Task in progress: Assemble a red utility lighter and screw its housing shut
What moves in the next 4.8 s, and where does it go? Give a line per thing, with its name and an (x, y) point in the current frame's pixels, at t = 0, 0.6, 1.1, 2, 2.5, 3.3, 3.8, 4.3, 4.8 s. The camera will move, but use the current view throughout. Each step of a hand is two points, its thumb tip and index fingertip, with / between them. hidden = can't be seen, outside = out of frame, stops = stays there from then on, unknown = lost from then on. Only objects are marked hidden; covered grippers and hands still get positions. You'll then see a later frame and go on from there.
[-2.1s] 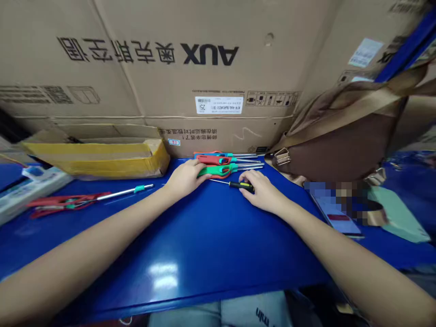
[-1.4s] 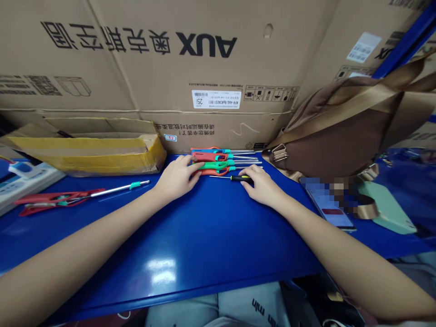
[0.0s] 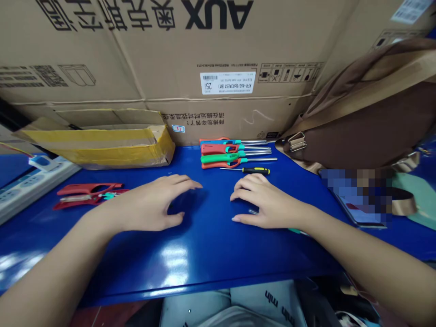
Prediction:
metal nozzle tube with green collar: (292, 230) (292, 230) (255, 207) (264, 195) (260, 198) (259, 201) (262, 198) stops
igniter with white wires and black hose: hidden (136, 197) (165, 197) (225, 199) (225, 207) (222, 188) (218, 192) (218, 197) (218, 196)
green plastic trigger: (109, 196) hidden hidden (211, 211) (211, 211) (205, 196) (196, 193) (193, 198) (192, 199)
red lighter housing half: (85, 202) hidden hidden (192, 217) stops
red lighter housing half: (89, 189) (116, 188) (138, 191) (193, 201) (194, 199) (206, 196) stops
clear fuel tank: (76, 198) hidden hidden (176, 219) (176, 219) hidden hidden hidden hidden
left hand: (183, 212)/(203, 191) (101, 196)/(128, 179) unknown
right hand: (235, 218)/(233, 203) (255, 213)/(259, 201) (262, 208)/(264, 209) (260, 197)/(254, 194) (250, 198)/(247, 198) (250, 188)/(247, 187) (247, 194)/(243, 195) (244, 197)/(240, 203) (244, 195)/(241, 204)

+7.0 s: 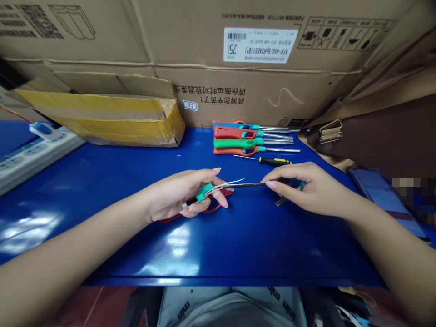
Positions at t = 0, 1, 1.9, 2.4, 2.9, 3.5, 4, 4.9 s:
metal nozzle tube with green collar: (287, 195) (292, 193) (292, 178) (293, 175) (293, 173) (295, 173) (292, 173) (263, 189)
igniter with white wires and black hose: (230, 184) (230, 181) (227, 168) (226, 166) (225, 166) (226, 167) (228, 168) (223, 185)
green plastic trigger: (204, 192) (199, 181) (191, 170) (189, 168) (187, 169) (187, 169) (190, 171) (203, 190)
left hand: (225, 170)/(228, 201) (226, 181)/(222, 188) (221, 168)/(215, 175) (217, 168)/(213, 171) (214, 166)/(210, 172) (214, 167)/(210, 172) (218, 169)/(213, 176) (233, 192)/(234, 188)
right hand: (267, 185)/(262, 187) (266, 194)/(258, 185) (287, 183)/(290, 181) (289, 179)/(292, 177) (290, 178)/(291, 176) (290, 176)/(291, 175) (286, 176)/(288, 174) (262, 192)/(260, 192)

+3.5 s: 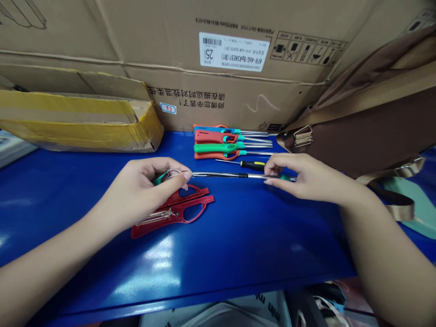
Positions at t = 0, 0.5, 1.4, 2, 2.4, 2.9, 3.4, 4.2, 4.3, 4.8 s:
metal nozzle tube with green collar: (272, 177) (270, 177) (242, 195) (241, 191) (238, 193) (236, 195) (233, 198) (232, 204) (232, 209) (234, 219)
igniter with white wires and black hose: (204, 174) (206, 175) (201, 194) (201, 191) (200, 193) (203, 198) (204, 201) (206, 207) (208, 210) (205, 218)
green plastic trigger: (161, 179) (164, 181) (179, 201) (183, 197) (182, 199) (184, 204) (189, 207) (192, 211) (193, 217) (202, 220)
left hand: (191, 175)/(188, 180) (195, 177)/(191, 184) (211, 200)/(213, 196) (207, 194)/(212, 195) (206, 197)/(212, 194) (208, 201)/(214, 197) (209, 206)/(216, 199) (214, 212)/(215, 212) (218, 215)/(215, 220) (233, 225)/(219, 241)
right hand: (268, 181)/(268, 179) (264, 180)/(266, 179) (241, 198)/(239, 198) (246, 193)/(242, 193) (242, 197)/(236, 196) (243, 198)/(233, 198) (240, 203)/(230, 200) (232, 210)/(225, 204) (228, 216)/(222, 209) (223, 224)/(229, 225)

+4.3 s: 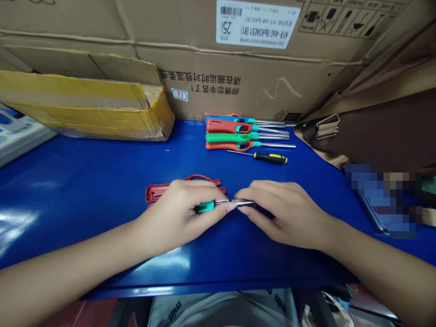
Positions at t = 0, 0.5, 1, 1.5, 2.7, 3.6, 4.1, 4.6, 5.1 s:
metal nozzle tube with green collar: (247, 202) (249, 212) (257, 207) (262, 201) (266, 198) (261, 201) (278, 188) (278, 189) (277, 192)
igniter with white wires and black hose: (221, 202) (219, 210) (232, 205) (239, 195) (235, 195) (235, 204) (243, 190) (243, 190) (241, 193)
green plastic trigger: (206, 207) (215, 211) (224, 215) (234, 202) (235, 200) (249, 181) stops
red lighter housing half: (206, 205) (206, 205) hidden hidden hidden hidden (220, 202) (234, 179) (234, 179)
red lighter housing half: (176, 187) (176, 187) (176, 187) (176, 187) (176, 187) (176, 187) (176, 187) (207, 184) (211, 176)
clear fuel tank: (172, 204) (172, 204) hidden hidden hidden hidden (200, 210) (192, 186) (196, 177)
left hand: (233, 207)/(229, 212) (250, 219)/(234, 234) (238, 193)/(238, 210) (231, 204)/(238, 197) (225, 206)/(230, 193) unknown
right hand: (243, 209)/(235, 201) (238, 216)/(243, 218) (243, 211)/(258, 216) (249, 204)/(266, 210) (254, 198)/(271, 206) (251, 203)/(236, 190) (261, 188)/(273, 196) (261, 188)/(275, 196) (260, 192)/(276, 199)

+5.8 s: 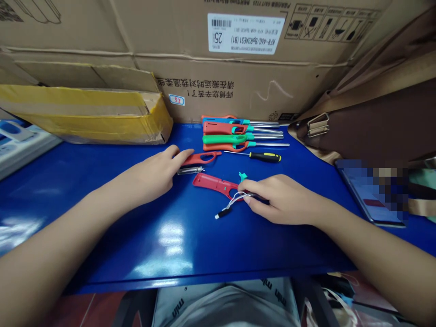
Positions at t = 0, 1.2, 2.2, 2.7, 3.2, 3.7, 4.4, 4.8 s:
metal nozzle tube with green collar: (259, 197) (276, 177) (262, 202) (263, 201) (270, 202) (268, 201) (265, 193) (265, 191)
igniter with white wires and black hose: (231, 203) (244, 176) (231, 200) (230, 196) (236, 201) (234, 200) (233, 194) (235, 192)
red lighter housing half: (194, 160) (229, 209) stops
left hand: (170, 173)/(193, 153) (219, 209)/(223, 185) (222, 205)/(226, 205) (219, 203)/(226, 197) (225, 207)/(232, 204) (228, 202)/(230, 202) (224, 195)/(232, 191) (229, 196)/(227, 209)
right hand: (247, 199)/(244, 200) (261, 176)/(277, 186) (248, 206)/(260, 211) (251, 204)/(266, 211) (257, 204)/(276, 212) (256, 204)/(249, 207) (251, 194)/(252, 203) (252, 191)/(249, 198)

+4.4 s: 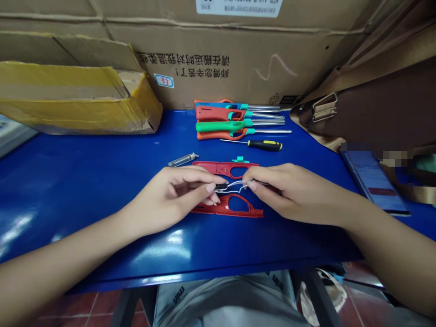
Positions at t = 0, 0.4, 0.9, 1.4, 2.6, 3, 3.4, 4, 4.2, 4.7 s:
metal nozzle tube with green collar: (264, 185) (265, 183) (247, 195) (244, 203) (240, 197) (240, 197) (251, 205) (248, 211) stops
igniter with white wires and black hose: (230, 187) (231, 185) (226, 190) (225, 193) (221, 181) (221, 181) (228, 189) (233, 195) stops
left hand: (219, 189)/(228, 184) (224, 190)/(223, 203) (220, 186)/(217, 204) (222, 183)/(218, 198) (225, 176)/(228, 187) (225, 176)/(229, 188) (235, 190)/(236, 197) (240, 200)/(238, 207) (240, 200)/(237, 207) (238, 192)/(240, 209)
right hand: (249, 186)/(251, 196) (251, 183)/(247, 190) (248, 194)/(250, 205) (241, 204)/(253, 215) (234, 202)/(252, 214) (234, 201)/(242, 212) (240, 189)/(235, 193) (238, 195)/(221, 184) (241, 196)/(222, 189) (240, 199)/(226, 186)

